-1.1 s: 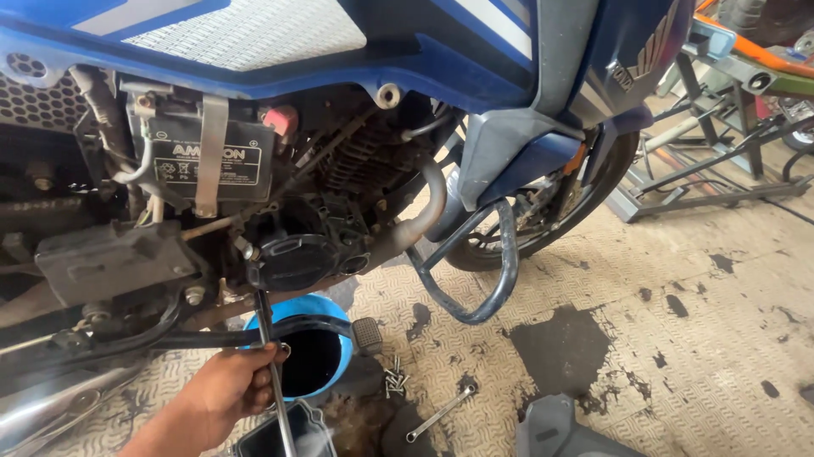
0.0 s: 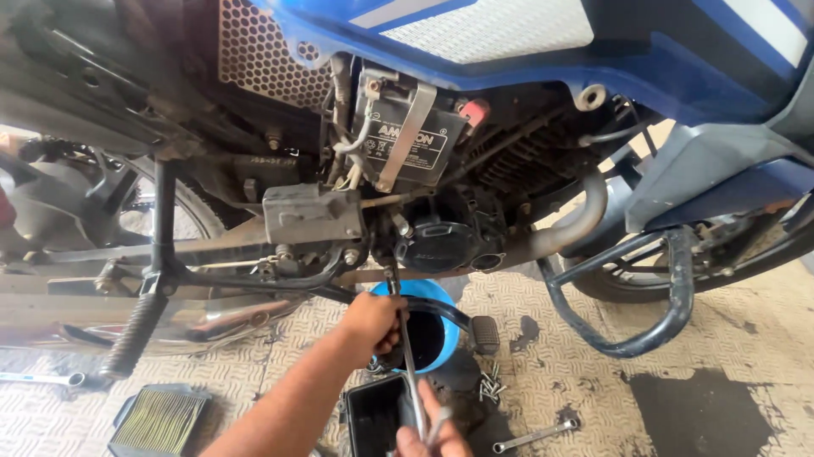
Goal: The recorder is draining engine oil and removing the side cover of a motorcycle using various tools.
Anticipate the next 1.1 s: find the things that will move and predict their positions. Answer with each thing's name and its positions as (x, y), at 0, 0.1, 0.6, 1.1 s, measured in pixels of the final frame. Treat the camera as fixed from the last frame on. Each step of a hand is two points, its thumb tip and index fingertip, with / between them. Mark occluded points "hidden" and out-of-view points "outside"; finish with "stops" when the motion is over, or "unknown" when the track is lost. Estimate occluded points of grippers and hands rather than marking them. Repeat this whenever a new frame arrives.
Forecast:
metal T-handle socket wrench: (411, 371) (419, 372) (424, 383) (493, 409)
left hand: (402, 303)/(405, 319) (394, 292)/(389, 300) (393, 286)/(395, 277) (394, 279)/(387, 274)
right hand: (411, 427)/(428, 379) (420, 424)/(434, 380) (431, 430)/(437, 392) outside/(520, 429)

